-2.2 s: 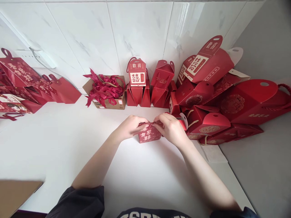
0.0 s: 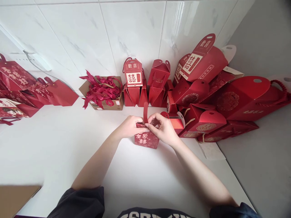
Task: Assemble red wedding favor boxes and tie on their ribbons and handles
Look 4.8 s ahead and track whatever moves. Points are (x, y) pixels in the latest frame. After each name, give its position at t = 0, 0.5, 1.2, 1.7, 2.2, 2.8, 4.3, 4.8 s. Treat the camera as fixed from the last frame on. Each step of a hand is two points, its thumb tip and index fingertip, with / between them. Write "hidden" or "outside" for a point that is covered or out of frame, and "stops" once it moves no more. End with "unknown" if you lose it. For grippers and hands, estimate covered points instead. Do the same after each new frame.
red floral favor box: (146, 139) (145, 147) (142, 150) (144, 144) (142, 145) (147, 133) (145, 132) (145, 132)
red ribbon handle: (145, 113) (144, 128) (144, 129) (145, 130) (143, 130) (145, 117) stops
left hand: (148, 129)/(145, 131) (145, 140)/(144, 138) (146, 143)/(143, 137) (146, 137)/(143, 132) (144, 140)/(141, 137) (144, 121)/(143, 121) (144, 123)/(140, 128) (145, 123)/(146, 126)
right hand: (147, 125)/(149, 122) (152, 125)/(146, 124) (149, 128)/(147, 129) (150, 130)/(148, 131) (147, 133)/(146, 134) (150, 122)/(149, 124) (152, 120)/(144, 119) (150, 123)/(146, 119)

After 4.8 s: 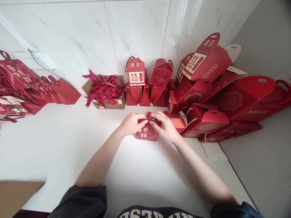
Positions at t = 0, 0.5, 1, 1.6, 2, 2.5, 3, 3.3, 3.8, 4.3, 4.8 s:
left hand: (147, 121)/(148, 125) (147, 121)/(145, 126) (147, 120)/(147, 125) (147, 121)/(147, 125) (147, 121)/(146, 126) (148, 122)/(145, 126) (146, 123)/(143, 127) (146, 123)/(145, 124) (145, 122)/(143, 125) (145, 122)/(144, 125) (146, 120)/(141, 126)
right hand: (152, 122)/(148, 118) (152, 122)/(149, 118) (152, 122)/(150, 119) (153, 121)/(152, 119) (153, 120)/(153, 119) (153, 121)/(155, 122) (153, 122)/(153, 123) (154, 122)/(150, 123) (152, 121)/(148, 123) (151, 122)/(151, 121) (152, 121)/(151, 121)

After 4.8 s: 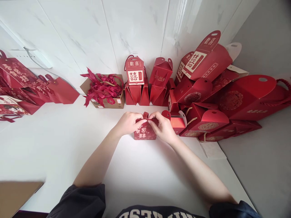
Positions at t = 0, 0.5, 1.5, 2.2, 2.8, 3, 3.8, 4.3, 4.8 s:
red floral favor box: (145, 131) (145, 131) (146, 132) (145, 133) (146, 135) (145, 134) (139, 123) (140, 133) (141, 133)
red ribbon handle: (145, 115) (145, 116) (146, 117) (145, 118) (148, 117) (147, 117) (139, 105) (139, 118) (141, 118)
left hand: (145, 120)/(140, 125) (143, 124)/(139, 126) (145, 123)/(146, 123) (147, 123)/(148, 123) (149, 124)/(144, 129) (148, 126)/(149, 124) (136, 128)/(134, 122) (136, 133)/(135, 122) (137, 134)/(138, 125)
right hand: (151, 121)/(150, 120) (150, 122)/(149, 121) (151, 122)/(149, 122) (149, 122)/(151, 118) (149, 121)/(151, 121) (151, 119)/(153, 115) (150, 126)/(148, 117) (147, 134)/(153, 122) (147, 133)/(144, 124)

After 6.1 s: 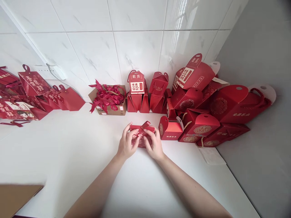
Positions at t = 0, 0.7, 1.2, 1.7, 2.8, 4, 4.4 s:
left hand: (138, 138)/(137, 130) (138, 133)/(140, 129) (138, 132)/(138, 127) (141, 127)/(140, 132) stops
right hand: (147, 138)/(146, 130) (143, 124)/(141, 127) (144, 123)/(143, 126) (145, 126)/(145, 126) (147, 128)/(145, 129) (145, 127)/(147, 128) (145, 128)/(146, 129)

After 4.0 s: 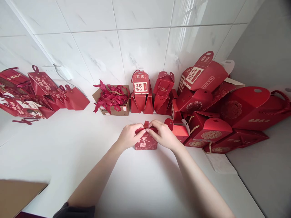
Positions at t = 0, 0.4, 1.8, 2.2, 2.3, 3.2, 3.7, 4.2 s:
red floral favor box: (146, 140) (146, 140) hidden (53, 108) stops
red favor box with cartoon couple: (176, 111) (176, 111) (176, 111) (176, 111) (176, 111) (176, 111) (176, 111) (175, 105)
right hand: (149, 129)/(150, 130) (148, 130)/(150, 131) (153, 129)/(150, 128) (154, 128)/(151, 128) (155, 128)/(151, 128) (221, 116)/(217, 111) (217, 114)/(212, 111) (174, 124)/(170, 115)

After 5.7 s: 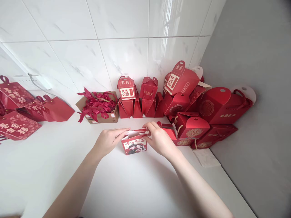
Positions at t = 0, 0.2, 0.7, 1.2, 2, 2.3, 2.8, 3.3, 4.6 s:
red favor box with cartoon couple: (135, 144) (133, 142) (128, 127) (128, 129) (132, 138) stops
small gold fastener: hidden hidden hidden hidden hidden hidden hidden (106, 93) (143, 133)
left hand: (126, 133)/(130, 130) (124, 131)/(128, 131) (112, 132)/(118, 125) (118, 134)/(124, 128) (105, 101)/(106, 101) (104, 102)/(105, 102) (107, 103)/(108, 104) (109, 95)/(108, 93) (138, 137)/(142, 134)
right hand: (147, 136)/(144, 129) (146, 137)/(141, 130) (152, 134)/(134, 132) (147, 136)/(140, 137) (150, 134)/(147, 134) (152, 132)/(151, 134) (152, 132)/(153, 135) (156, 131)/(155, 133) (146, 138)/(145, 138)

